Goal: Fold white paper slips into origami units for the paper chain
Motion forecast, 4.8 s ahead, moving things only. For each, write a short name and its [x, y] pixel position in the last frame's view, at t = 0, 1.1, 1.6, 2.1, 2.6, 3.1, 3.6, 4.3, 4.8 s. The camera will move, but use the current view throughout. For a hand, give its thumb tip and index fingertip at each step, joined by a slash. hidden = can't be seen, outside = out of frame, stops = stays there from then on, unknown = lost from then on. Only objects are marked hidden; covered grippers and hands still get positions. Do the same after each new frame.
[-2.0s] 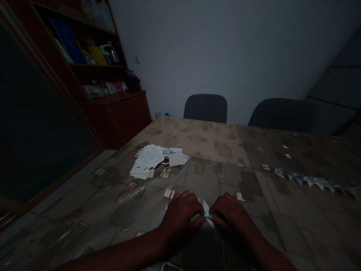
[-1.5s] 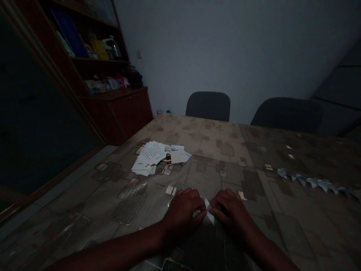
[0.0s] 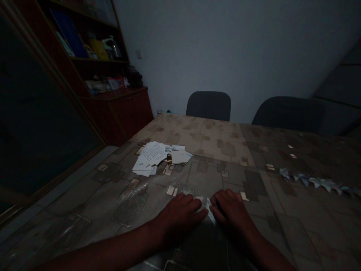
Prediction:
small folded white paper slip: [210, 212] [210, 211] [209, 211] [210, 212] [210, 205] [210, 200] [214, 202] [213, 208] [212, 207]
left hand: [199, 218]/[207, 212] [200, 216]/[206, 211] [199, 212]/[204, 212] [206, 208]/[206, 201] [206, 204]/[207, 207] [208, 202]/[209, 197] [212, 200]/[210, 203] [207, 220]/[215, 218] [204, 214]/[213, 217]
right hand: [213, 207]/[213, 207] [216, 206]/[213, 205] [215, 209]/[213, 208] [215, 208]/[214, 210] [214, 207]/[215, 206] [217, 204]/[218, 206] [220, 206]/[218, 208] [217, 213]/[217, 217] [218, 206]/[219, 211]

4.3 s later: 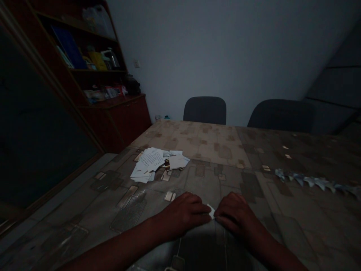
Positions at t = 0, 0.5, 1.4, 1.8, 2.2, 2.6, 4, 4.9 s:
small folded white paper slip: [212, 212] [211, 211] [210, 210] [210, 210] [211, 211] [210, 210] [221, 197] [218, 201]
left hand: [206, 224]/[213, 222] [203, 219]/[211, 221] [208, 222]/[209, 220] [209, 222]/[206, 221] [209, 222]/[205, 222] [209, 222]/[205, 223] [219, 200]/[217, 206] [215, 205]/[214, 210]
right hand: [215, 217]/[216, 221] [216, 210]/[218, 215] [214, 211]/[216, 214] [214, 211]/[217, 213] [220, 212]/[217, 210] [218, 210]/[217, 211] [222, 201]/[224, 205] [224, 202]/[223, 205]

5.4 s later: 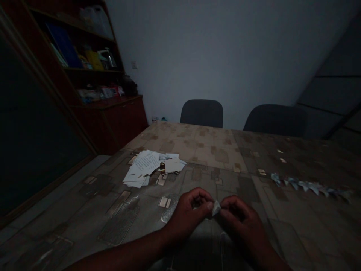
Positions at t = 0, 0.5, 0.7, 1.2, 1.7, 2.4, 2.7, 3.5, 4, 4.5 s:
small folded white paper slip: [216, 209] [220, 216] [218, 215] [216, 215] [216, 218] [217, 221] [217, 222] [214, 218] stops
left hand: [214, 203]/[212, 207] [219, 215]/[216, 209] [215, 214]/[216, 207] [213, 212]/[214, 209] [214, 213]/[215, 217] [217, 215]/[217, 215] [218, 217]/[218, 216] [213, 213]/[213, 215] [215, 213]/[216, 212] [212, 209]/[215, 213]
right hand: [220, 210]/[222, 213] [221, 216]/[222, 219] [220, 218]/[222, 219] [219, 217]/[221, 219] [218, 220]/[221, 221] [219, 221]/[220, 221] [220, 222]/[221, 222] [218, 218]/[219, 219] stops

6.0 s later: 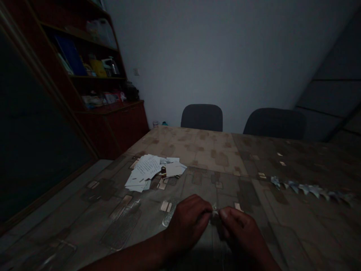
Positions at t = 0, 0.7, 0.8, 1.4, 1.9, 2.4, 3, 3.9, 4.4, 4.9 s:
left hand: [209, 212]/[212, 217] [212, 217]/[215, 218] [212, 216]/[214, 214] [212, 219]/[213, 214] [211, 215]/[211, 206] [214, 214]/[212, 212] [209, 211]/[212, 215] [214, 215]/[212, 216] [210, 213]/[212, 215] [211, 216]/[214, 218]
right hand: [219, 209]/[223, 229] [216, 214]/[218, 222] [216, 213]/[218, 220] [214, 217]/[220, 220] [216, 214]/[220, 215] [216, 216]/[218, 212] [216, 211]/[214, 220] [216, 214]/[220, 221] [221, 210]/[221, 214] [218, 216]/[218, 218]

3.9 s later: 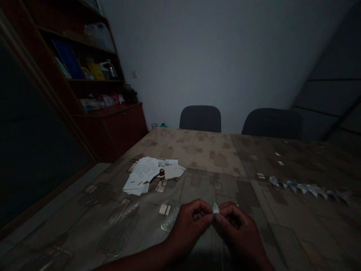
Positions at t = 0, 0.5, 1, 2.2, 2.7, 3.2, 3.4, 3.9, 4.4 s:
small folded white paper slip: [215, 209] [214, 215] [213, 219] [213, 219] [213, 218] [213, 217] [212, 216] [214, 216] [216, 217]
right hand: [215, 216]/[220, 223] [220, 212]/[220, 216] [217, 218]/[217, 221] [221, 219]/[214, 220] [219, 221]/[210, 217] [221, 219]/[210, 216] [220, 218]/[210, 214] [221, 219]/[217, 217] [220, 218]/[219, 226]

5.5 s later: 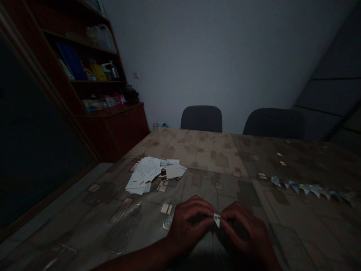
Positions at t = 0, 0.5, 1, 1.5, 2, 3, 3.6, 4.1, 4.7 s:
small folded white paper slip: [217, 219] [217, 218] [217, 219] [217, 215] [217, 215] [215, 213] [221, 214] stops
left hand: [217, 220]/[218, 221] [216, 219]/[217, 220] [212, 217]/[214, 220] [212, 218]/[213, 220] [211, 218]/[211, 221] [209, 215]/[211, 217] [206, 211]/[212, 209] [205, 211]/[213, 213] [205, 212]/[214, 215]
right hand: [222, 219]/[221, 227] [222, 218]/[221, 224] [222, 219]/[219, 223] [221, 219]/[219, 219] [221, 217]/[219, 220] [223, 213]/[220, 216] [226, 211]/[226, 217] stops

